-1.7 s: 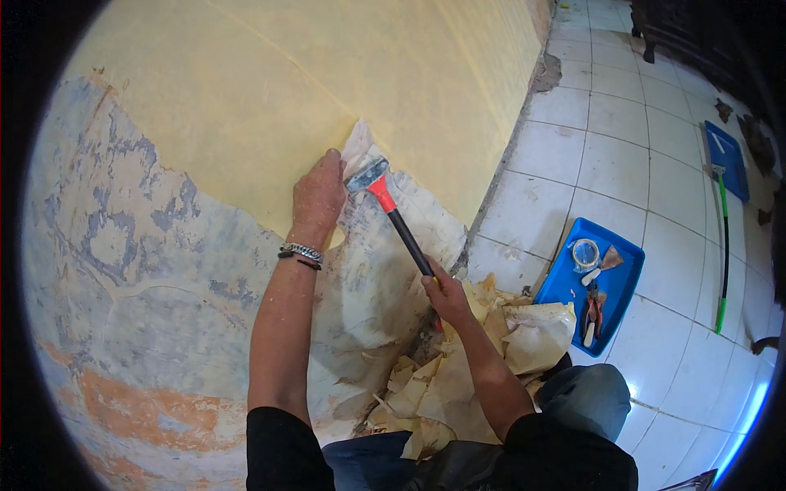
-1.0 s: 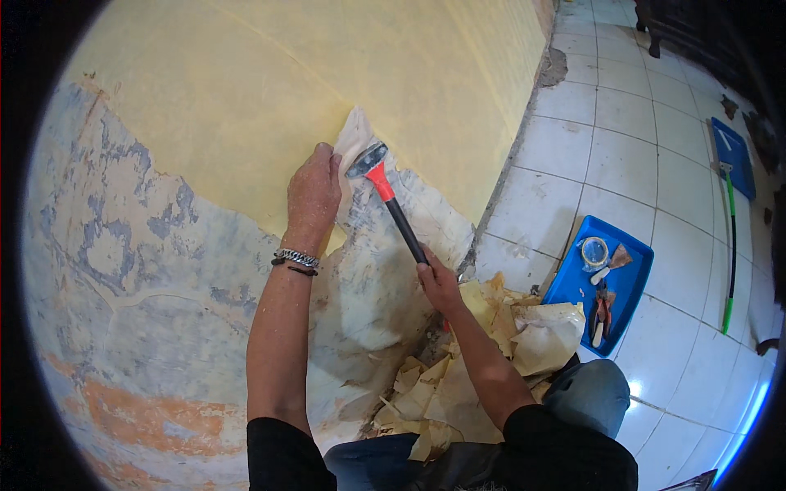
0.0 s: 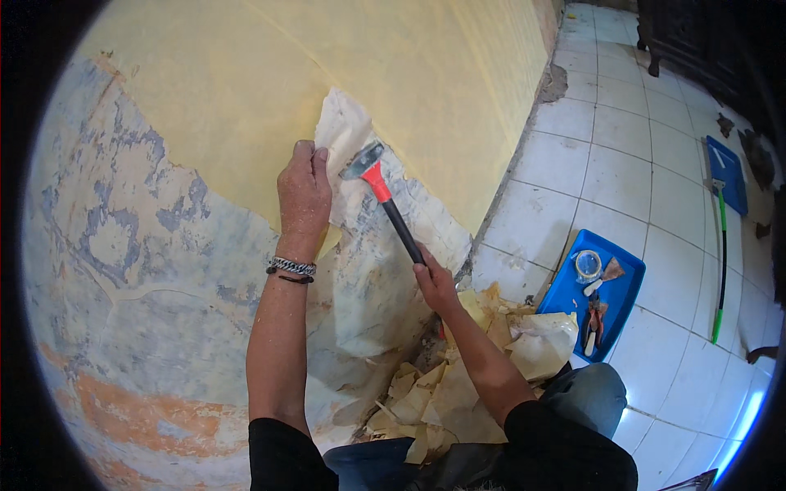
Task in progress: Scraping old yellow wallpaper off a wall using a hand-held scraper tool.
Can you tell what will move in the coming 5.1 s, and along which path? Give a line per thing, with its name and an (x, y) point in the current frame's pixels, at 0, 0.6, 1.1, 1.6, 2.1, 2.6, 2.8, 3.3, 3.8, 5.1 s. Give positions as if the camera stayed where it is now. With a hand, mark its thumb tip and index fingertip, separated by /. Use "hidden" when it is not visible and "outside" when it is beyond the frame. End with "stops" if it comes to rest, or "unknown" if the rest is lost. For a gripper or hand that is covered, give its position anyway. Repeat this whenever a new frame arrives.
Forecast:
scraper with red neck and black handle: (392, 211) (389, 209) (378, 198) (383, 198) (382, 154) (375, 166) (378, 175) (349, 164) (345, 174) (332, 163)
large yellow wallpaper strip: (340, 137) (316, 120) (287, 117) (258, 105) (234, 114) (219, 128) (210, 122) (177, 151) (159, 161) (144, 194)
left hand: (321, 148)/(315, 152) (292, 111)/(284, 119) (259, 101)/(253, 110) (216, 79)/(211, 84) (186, 119)/(188, 122) (174, 148)/(179, 155) (163, 131)/(168, 138) (123, 179)/(135, 186) (97, 190)/(109, 199) (89, 264)/(99, 261)
right hand: (417, 267)/(418, 245) (417, 259)/(419, 236) (415, 248)/(414, 223) (412, 239)/(414, 230) (417, 201)/(426, 203) (419, 203)/(430, 201) (413, 209)/(424, 209) (392, 207)/(404, 209) (390, 211)/(405, 209) (378, 211)/(389, 203)

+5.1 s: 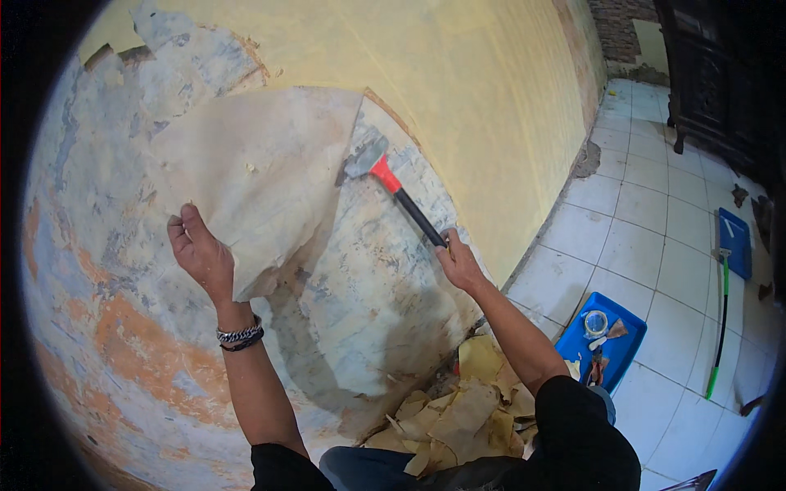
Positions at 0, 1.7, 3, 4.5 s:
scraper with red neck and black handle: (404, 199) (393, 204) (370, 199) (376, 163)
large yellow wallpaper strip: (260, 172) (384, 165) (381, 163) (300, 212)
left hand: (187, 204)/(193, 207) (402, 231)/(405, 214) (409, 242)/(402, 221) (321, 282)/(325, 267)
right hand: (434, 243)/(441, 240) (416, 296)/(414, 276) (378, 241)/(386, 208) (399, 219)/(407, 184)

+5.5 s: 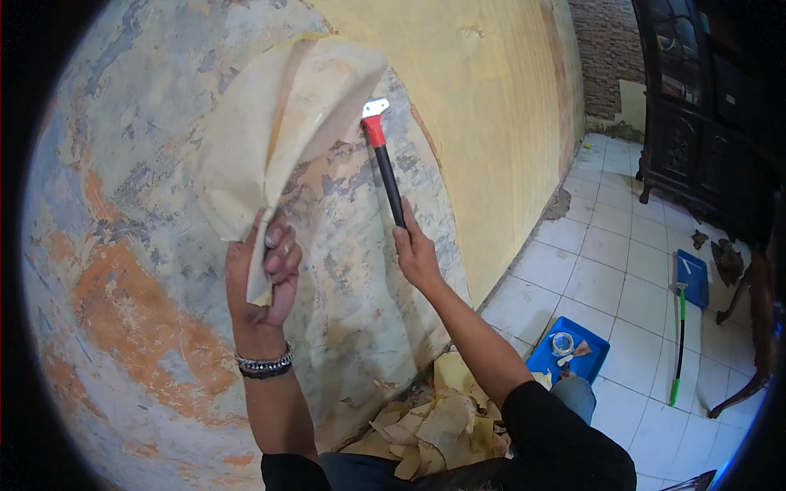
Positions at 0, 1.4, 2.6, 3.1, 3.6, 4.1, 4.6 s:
scraper with red neck and black handle: (386, 169) (396, 145) (443, 162) (431, 150) (403, 165) (375, 139) (370, 136)
large yellow wallpaper strip: (282, 135) (308, 163) (280, 227) (448, 390) (444, 403) stops
left hand: (251, 218)/(266, 204) (310, 281)/(326, 268) (300, 371)/(307, 358) (425, 424)/(415, 413) (415, 407)/(415, 379) (356, 352)/(350, 330) (335, 346)/(334, 329)
right hand: (397, 238)/(406, 208) (406, 189)/(415, 162) (455, 227)/(458, 198) (446, 228)/(453, 195) (432, 236)/(433, 204) (394, 213)/(397, 181) (384, 196)/(392, 164)

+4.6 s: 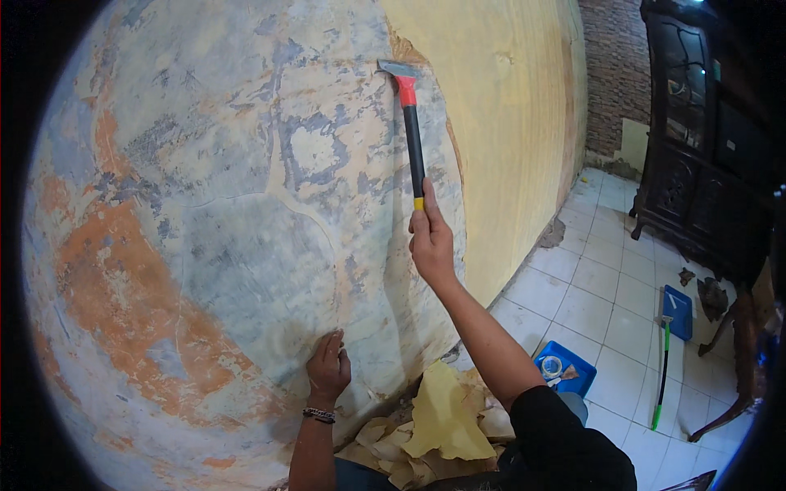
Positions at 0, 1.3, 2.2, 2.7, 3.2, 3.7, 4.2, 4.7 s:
scraper with red neck and black handle: (414, 140) (419, 104) (434, 89) (429, 76) (413, 77) (400, 49) (407, 44) (409, 51)
left hand: (340, 350)/(341, 333) (343, 352)/(342, 333) (339, 353)/(340, 336) (340, 350)/(342, 334) (340, 351)/(341, 333) (340, 349)/(340, 331) (321, 271)/(324, 246) (313, 217)/(314, 181)
right hand: (420, 202)/(430, 172) (429, 164)/(437, 135) (431, 156)/(439, 132) (432, 136)/(444, 111) (419, 126)/(433, 96) (407, 106)/(421, 76) (407, 103)/(422, 72) (413, 106)/(427, 79)

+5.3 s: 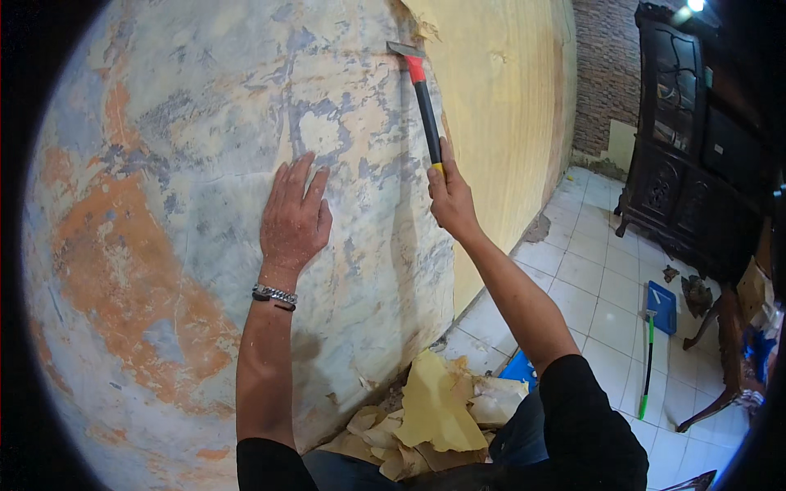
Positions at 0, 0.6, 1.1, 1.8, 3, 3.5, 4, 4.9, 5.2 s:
scraper with red neck and black handle: (426, 113) (426, 135) (415, 121) (420, 101) (426, 109) (427, 120) (421, 124) (424, 98) (423, 76)
left hand: (319, 201)/(326, 167) (341, 213)/(333, 160) (341, 216)/(333, 165) unknown
right hand: (432, 168)/(443, 141) (434, 198)/(446, 166) (423, 186)/(435, 155) (421, 167)/(434, 139) (427, 171)/(438, 146) (428, 179)/(440, 150) (422, 181)/(436, 152) (423, 155)/(437, 129) (423, 132)/(434, 111)

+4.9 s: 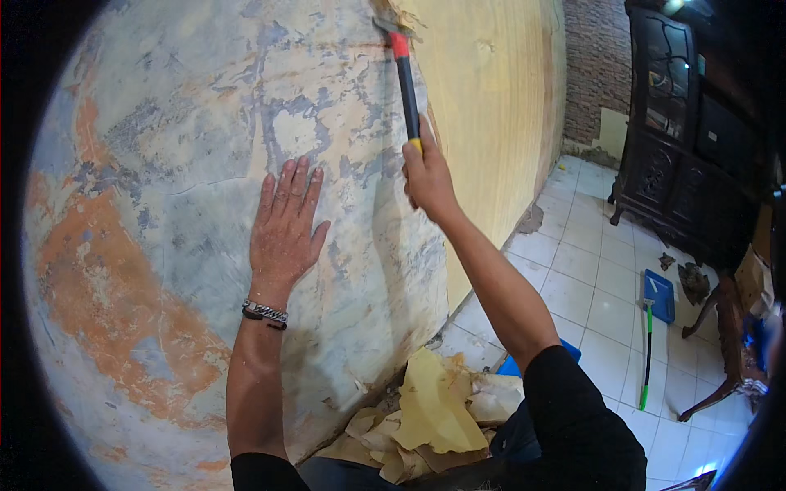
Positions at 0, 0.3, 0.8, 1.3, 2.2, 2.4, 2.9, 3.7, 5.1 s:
scraper with red neck and black handle: (408, 88) (407, 65) (412, 105) (420, 304) (445, 194) (451, 176) (472, 248) (531, 156) (385, 69)
small ragged yellow wallpaper flap: (404, 14) (396, 5) (402, 12) hidden hidden hidden (397, 4) (376, 40) (395, 5)
left hand: (328, 221)/(319, 168) (327, 222)/(318, 169) (319, 223)/(316, 171) (310, 221)/(318, 183) (393, 138)/(373, 108) (392, 64)/(377, 50) (409, 30)/(405, 33) (407, 54)/(390, 58) (431, 27)/(421, 35)
right hand: (409, 149)/(423, 121) (408, 124)/(419, 102) (421, 168)/(431, 138) (437, 356)/(441, 330) (453, 254)/(446, 244) (457, 221)/(447, 212) (509, 277)/(496, 272) (551, 164)/(541, 173) (424, 91)/(419, 103)

